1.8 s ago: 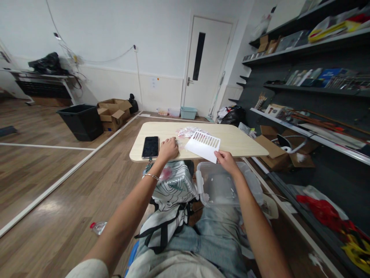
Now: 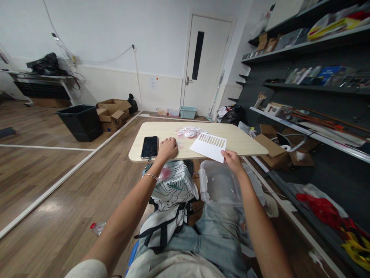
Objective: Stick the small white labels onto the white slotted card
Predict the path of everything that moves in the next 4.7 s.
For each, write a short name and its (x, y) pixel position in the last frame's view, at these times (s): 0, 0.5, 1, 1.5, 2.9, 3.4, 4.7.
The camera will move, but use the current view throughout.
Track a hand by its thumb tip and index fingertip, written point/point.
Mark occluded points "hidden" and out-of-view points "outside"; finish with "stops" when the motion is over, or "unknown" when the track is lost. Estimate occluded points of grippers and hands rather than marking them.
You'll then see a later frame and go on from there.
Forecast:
white slotted card: (209, 147) (201, 147) (196, 147) (196, 149) (196, 148) (196, 149) (197, 151)
right hand: (220, 150)/(223, 158) (213, 151)/(217, 159) (208, 151)/(213, 160) (206, 152)/(212, 162) (206, 153)/(212, 162) (207, 153)/(213, 162) (208, 154)/(215, 162)

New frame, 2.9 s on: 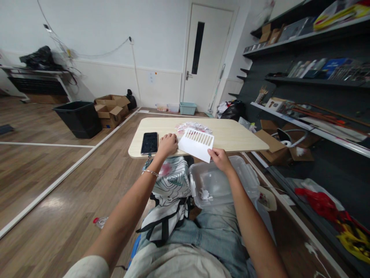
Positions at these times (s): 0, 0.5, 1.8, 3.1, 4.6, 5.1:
white slotted card: (196, 144) (197, 145) (197, 147) (198, 147) (200, 146) (209, 146)
right hand: (206, 149)/(212, 157) (207, 149)/(213, 157) (209, 150)/(215, 158) (210, 149)/(216, 158) (212, 148)/(218, 156) (221, 148)/(226, 156)

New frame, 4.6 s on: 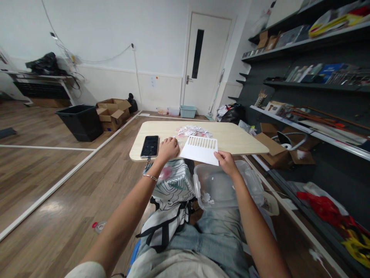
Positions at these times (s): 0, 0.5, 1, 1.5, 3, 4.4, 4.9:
white slotted card: (200, 150) (209, 149) (211, 148) (212, 149) (202, 149) (213, 141) (211, 143)
left hand: (177, 145)/(177, 143) (177, 143)/(176, 142) (177, 141)/(176, 140) (177, 141)/(176, 139) (177, 145)/(178, 143) (180, 143)/(178, 141) (180, 142)/(177, 136)
right hand: (212, 152)/(218, 160) (221, 151)/(226, 159) (223, 150)/(226, 158) (224, 150)/(228, 158) (212, 157)/(214, 167) (224, 143)/(224, 150) (223, 144)/(223, 150)

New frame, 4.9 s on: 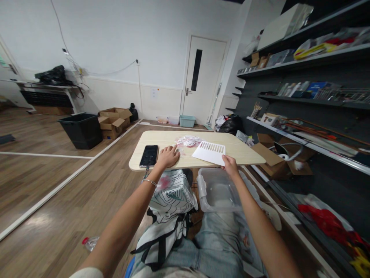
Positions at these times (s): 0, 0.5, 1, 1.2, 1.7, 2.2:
left hand: (179, 152)/(177, 145) (175, 151)/(178, 147) (175, 152)/(177, 151) (174, 152)/(177, 152) (185, 171)/(176, 178) (190, 194)/(189, 190)

